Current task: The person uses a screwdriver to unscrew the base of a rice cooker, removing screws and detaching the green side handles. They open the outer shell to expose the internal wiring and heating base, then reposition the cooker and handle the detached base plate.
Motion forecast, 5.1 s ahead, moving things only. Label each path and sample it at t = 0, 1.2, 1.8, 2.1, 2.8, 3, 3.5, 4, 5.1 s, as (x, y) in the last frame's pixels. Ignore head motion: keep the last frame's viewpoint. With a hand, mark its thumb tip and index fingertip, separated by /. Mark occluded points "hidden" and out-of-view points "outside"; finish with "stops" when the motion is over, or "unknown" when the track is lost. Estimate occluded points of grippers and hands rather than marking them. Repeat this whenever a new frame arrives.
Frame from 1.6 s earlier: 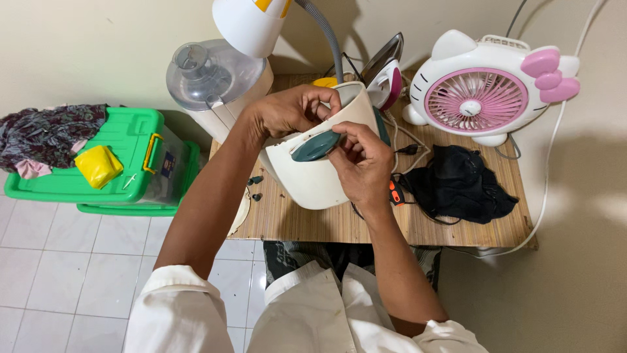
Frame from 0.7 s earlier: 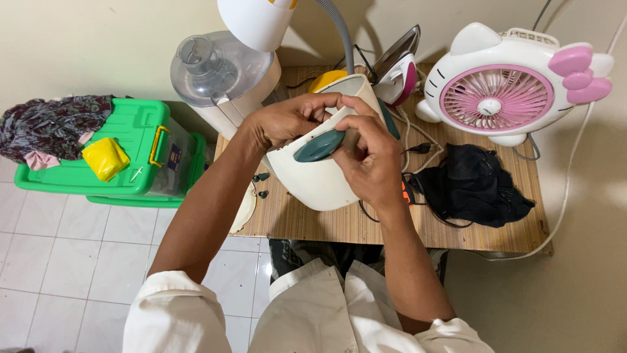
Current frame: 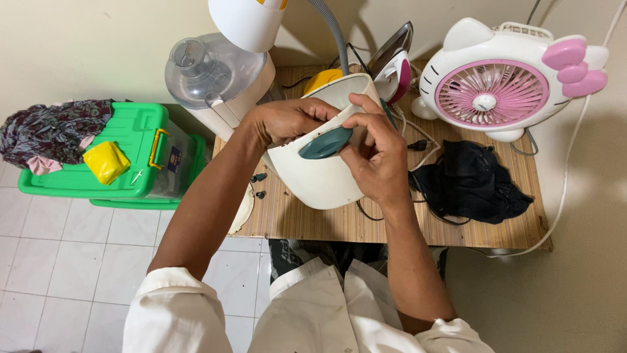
white rice cooker body: (325, 153) (327, 153) (328, 152) (327, 153) (329, 154) (330, 152) (344, 137) (343, 139) (342, 144)
green oval side handle: (326, 143) (330, 144) (331, 144) (331, 144) (327, 147) (332, 145) (362, 122) (357, 130) (363, 121)
left hand: (334, 136)/(343, 140) (337, 136)/(346, 141) (336, 145)/(349, 137) (338, 138)/(347, 142) (336, 141)/(348, 138) (340, 137)/(350, 137) (265, 139)/(266, 139) (294, 185)/(290, 175) (328, 115)/(344, 103)
right hand: (340, 146)/(348, 125) (342, 147)/(351, 126) (341, 146)/(353, 126) (342, 148)/(353, 127) (336, 149)/(349, 129) (343, 146)/(354, 127) (377, 119)/(388, 108) (373, 128)/(384, 113) (376, 119)/(380, 104)

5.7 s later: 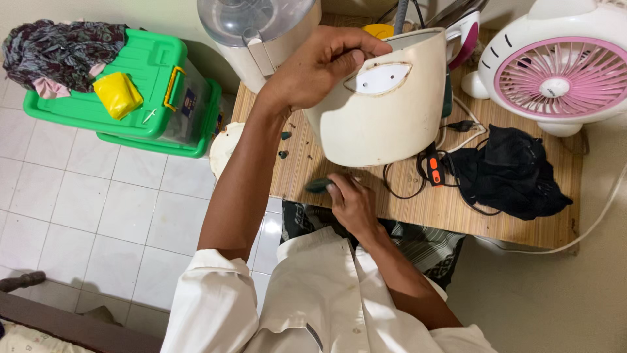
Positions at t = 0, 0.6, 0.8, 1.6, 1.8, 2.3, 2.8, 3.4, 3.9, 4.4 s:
white rice cooker body: (380, 103) (379, 112) (377, 115) (395, 120) (388, 124) (377, 131) (374, 119) (369, 112) (367, 110) (371, 105)
green oval side handle: (318, 184) (313, 162) (313, 162) (319, 143) (312, 141) (296, 151) stops
left hand: (368, 59)/(385, 51) (359, 90)/(377, 79) (371, 105)/(384, 79) (320, 146)/(317, 134) (303, 126)/(302, 119) (351, 78)/(353, 49) (334, 68)/(335, 39) (323, 66)/(309, 34) (310, 110)/(291, 77) (337, 148)/(308, 136)
right hand: (328, 184)/(326, 175) (394, 146)/(407, 132) (383, 144)/(394, 81) (413, 164)/(435, 126) (404, 182)/(423, 145) (390, 198)/(404, 174) (420, 188)/(421, 171) (446, 155)/(459, 143) (431, 125)/(436, 95) (433, 82)/(432, 58)

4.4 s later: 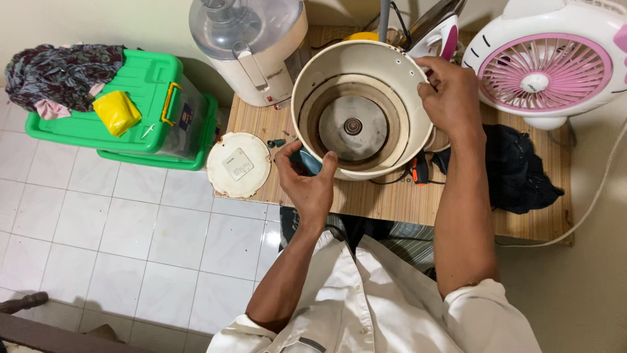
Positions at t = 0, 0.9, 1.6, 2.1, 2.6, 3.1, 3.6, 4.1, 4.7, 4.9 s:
white rice cooker body: (362, 110) (353, 109) (359, 103) (353, 93) (352, 92) (355, 90) (369, 107) (365, 107) (367, 109) (368, 113)
black and orange screwdriver: (419, 167) (448, 148) (440, 111) (431, 74) (431, 73) (465, 92) (460, 150) (450, 138) (420, 108) (400, 98)
left hand: (331, 153)/(302, 143) (289, 129)/(286, 130) (313, 142)/(306, 135) (334, 139)/(312, 138) (318, 170)/(324, 132) (347, 132)/(346, 106) (355, 111)/(338, 74) (354, 108)/(347, 60) (358, 112)/(356, 61) (365, 113)/(369, 66)
right hand: (421, 85)/(419, 62) (445, 141)/(443, 141) (423, 116)/(438, 106) (416, 82)/(426, 66) (410, 80)/(423, 66) (441, 80)/(443, 71) (442, 165)/(462, 145) (451, 151)/(493, 143) (432, 122)/(476, 113) (390, 122)/(444, 84)

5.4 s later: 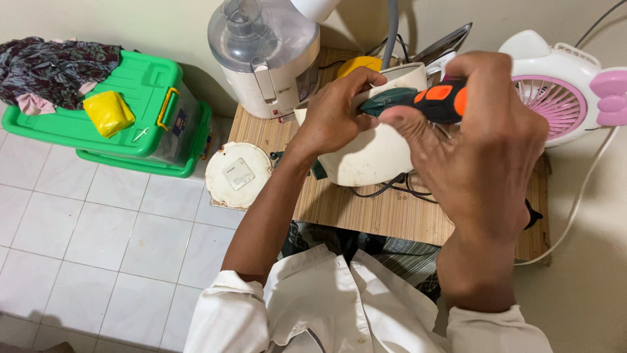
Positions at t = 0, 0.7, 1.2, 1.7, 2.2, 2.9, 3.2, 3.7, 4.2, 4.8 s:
white rice cooker body: (366, 132) (366, 131) (366, 132) (364, 132) (363, 131) (361, 129) (362, 128) (364, 131) (363, 131) (355, 124)
black and orange screwdriver: (429, 103) (432, 100) (435, 109) (436, 112) (426, 121) (428, 119) (430, 122) (430, 131) (440, 113) (415, 136)
left hand: (376, 124)/(379, 81) (370, 122)/(374, 82) (369, 122)/(375, 86) (364, 126)/(376, 87) (366, 129)/(384, 84) (360, 126)/(378, 81) (357, 127)/(377, 83) (362, 130)/(381, 87) (360, 129)/(379, 85) (354, 117)/(365, 71)
right hand: (378, 112)/(447, 80) (395, 129)/(451, 68) (398, 118)/(455, 81) (400, 122)/(446, 92) (410, 132)/(439, 107) (396, 130)/(452, 98) (399, 141)/(445, 105) (396, 146)/(441, 118) (397, 123)/(472, 92) (407, 153)/(413, 148)

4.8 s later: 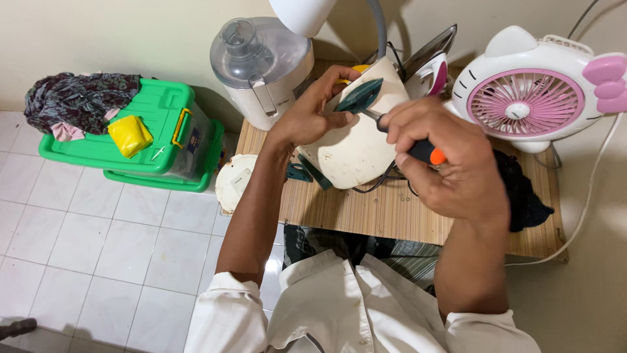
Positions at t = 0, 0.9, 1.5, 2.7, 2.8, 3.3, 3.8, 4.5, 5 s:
white rice cooker body: (355, 129) (359, 136) (353, 139) (357, 141) (358, 141) (359, 141) (361, 140) (363, 140) (365, 135)
black and orange screwdriver: (404, 135) (397, 107) (390, 117) (400, 122) (401, 122) (402, 124) (405, 125) (410, 130) (420, 126)
left hand: (353, 123)/(360, 78) (359, 130)/(368, 84) (342, 120)/(357, 107) (359, 133)/(377, 120) (363, 131)/(378, 125) (363, 133)/(381, 127) (367, 128)/(382, 126) (371, 133)/(379, 130) (292, 136)/(294, 136)
right hand: (398, 152)/(402, 147) (371, 113)/(370, 77) (369, 125)/(364, 92) (379, 131)/(374, 96) (379, 132)/(375, 96) (381, 134)/(376, 98) (382, 135)/(379, 99) (387, 138)/(384, 102) (396, 133)/(393, 98)

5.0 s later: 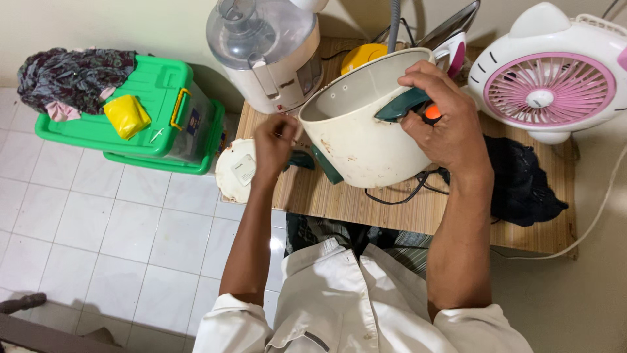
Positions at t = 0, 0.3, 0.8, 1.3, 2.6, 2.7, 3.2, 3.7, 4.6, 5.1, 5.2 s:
white rice cooker body: (372, 122) (370, 122) (367, 121) (363, 123) (363, 120) (362, 119) (365, 116) (370, 108) (362, 110) stops
black and orange screwdriver: (431, 113) (427, 115) (421, 115) (402, 114) (389, 123) (387, 122) (378, 115) (360, 213) (427, 209) (464, 110) (461, 104)
left hand: (296, 119)/(297, 120) (310, 135)/(310, 130) (307, 137)/(306, 131) (370, 118)/(365, 75) (362, 104)/(353, 65) (362, 103)/(353, 65) (366, 95)/(356, 64) (363, 73)/(359, 56) (339, 75)/(348, 54) (340, 81)/(355, 55) (341, 82)/(357, 55)
right hand: (406, 120)/(404, 82) (400, 121)/(401, 84) (395, 121)/(395, 83) (374, 117)/(382, 81) (364, 112)/(375, 96) (363, 111)/(374, 96) (366, 93)/(375, 101) (320, 195)/(319, 196) (402, 221)/(444, 176) (478, 116)/(526, 106) (471, 109)/(522, 100)

